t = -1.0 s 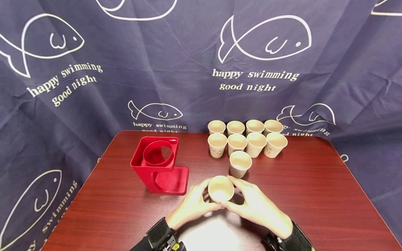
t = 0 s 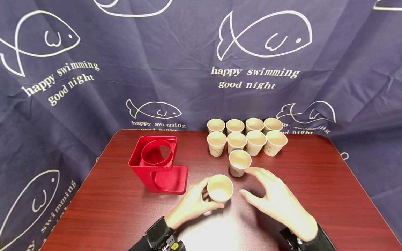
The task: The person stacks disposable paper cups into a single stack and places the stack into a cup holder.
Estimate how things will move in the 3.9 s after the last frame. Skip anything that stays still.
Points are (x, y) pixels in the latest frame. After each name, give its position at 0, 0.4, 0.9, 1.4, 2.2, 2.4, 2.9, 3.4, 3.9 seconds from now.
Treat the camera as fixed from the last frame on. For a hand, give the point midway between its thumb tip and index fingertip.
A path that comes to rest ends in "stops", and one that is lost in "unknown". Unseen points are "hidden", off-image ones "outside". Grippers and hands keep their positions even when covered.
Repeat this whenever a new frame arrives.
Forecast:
right hand: (242, 183) (249, 172) (252, 161) (245, 162) (238, 163) stops

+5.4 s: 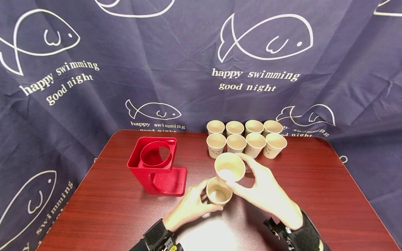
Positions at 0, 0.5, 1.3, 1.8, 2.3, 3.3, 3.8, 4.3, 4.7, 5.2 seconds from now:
white paper cup: (229, 170) (226, 176) (224, 183) (222, 186) (221, 187) (220, 190) stops
right hand: (229, 171) (225, 178) (223, 185) (221, 187) (221, 188) (219, 192) (221, 191) (233, 184) (247, 170) (260, 157)

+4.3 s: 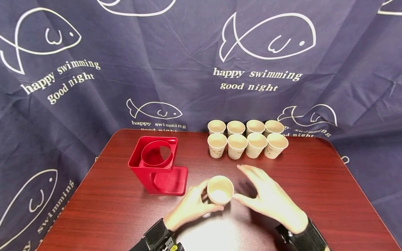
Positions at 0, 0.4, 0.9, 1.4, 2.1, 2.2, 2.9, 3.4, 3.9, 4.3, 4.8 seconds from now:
right hand: (234, 184) (249, 171) (261, 157) (266, 149) (279, 143) (280, 143) (280, 142) (280, 142) (279, 144) (280, 144) (285, 146)

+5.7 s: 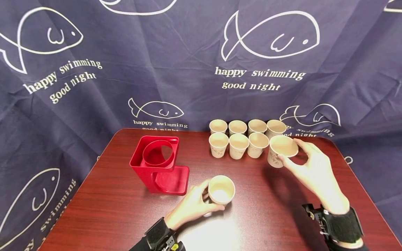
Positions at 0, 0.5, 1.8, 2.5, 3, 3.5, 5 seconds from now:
white paper cup: (282, 151) (267, 158) (235, 175) (227, 180) (224, 186) (222, 188) (221, 189)
right hand: (287, 149) (273, 158) (239, 175) (230, 180) (225, 187) (222, 191) (253, 158)

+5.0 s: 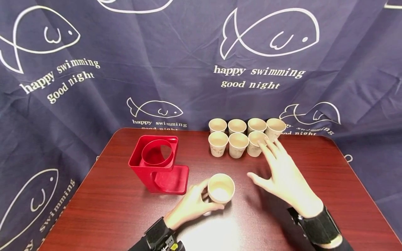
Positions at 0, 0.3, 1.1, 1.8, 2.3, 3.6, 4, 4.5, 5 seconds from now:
white paper cup: (256, 143) (256, 143) (256, 143) (257, 144) (257, 144) (265, 153) (260, 158) (251, 162) (243, 164)
right hand: (252, 157) (259, 152) (257, 140) (260, 141) (259, 141) (268, 151) (262, 157) (253, 162) (246, 163)

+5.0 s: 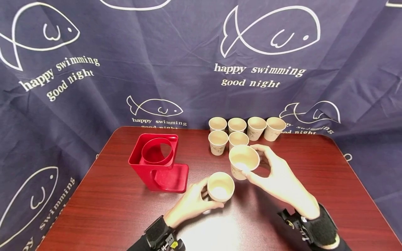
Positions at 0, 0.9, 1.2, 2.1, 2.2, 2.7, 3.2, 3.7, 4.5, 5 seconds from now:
white paper cup: (244, 162) (224, 178) (223, 179) (224, 178) (223, 179) (221, 182) stops
right hand: (246, 161) (226, 177) (224, 179) (225, 179) (224, 179) (221, 183) (222, 186) (222, 188) (241, 168) (245, 154)

